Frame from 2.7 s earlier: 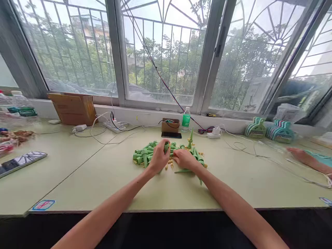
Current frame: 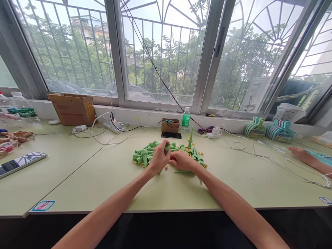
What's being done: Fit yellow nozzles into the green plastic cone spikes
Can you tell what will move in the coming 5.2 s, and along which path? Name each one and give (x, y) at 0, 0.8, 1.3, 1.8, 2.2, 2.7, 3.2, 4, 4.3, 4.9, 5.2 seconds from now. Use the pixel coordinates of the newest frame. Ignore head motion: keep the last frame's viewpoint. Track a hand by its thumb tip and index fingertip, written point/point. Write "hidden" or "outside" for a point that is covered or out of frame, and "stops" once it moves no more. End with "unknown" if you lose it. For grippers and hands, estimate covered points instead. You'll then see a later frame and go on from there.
left hand: (169, 150)/(170, 146) (171, 150)/(172, 148) (173, 150)/(172, 148) stops
right hand: (171, 162)/(173, 163) (173, 161)/(174, 163) (173, 161)/(176, 161) (173, 161)/(176, 162) (173, 161)/(176, 162) (173, 161)/(176, 163) (173, 161)/(175, 163) (173, 161)/(175, 164) (174, 161)/(176, 163) (173, 160)/(176, 161) (173, 156)/(175, 160)

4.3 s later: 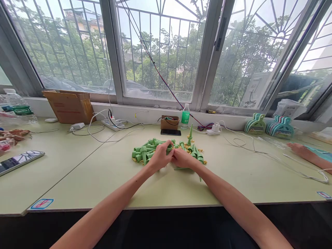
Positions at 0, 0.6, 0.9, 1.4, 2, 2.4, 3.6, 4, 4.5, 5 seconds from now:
right hand: (173, 158)/(175, 160) (172, 157)/(175, 158) (172, 153)/(174, 157) (174, 147)/(173, 151) (175, 146)/(173, 147) (174, 143)/(171, 146) (174, 142)/(173, 146) stops

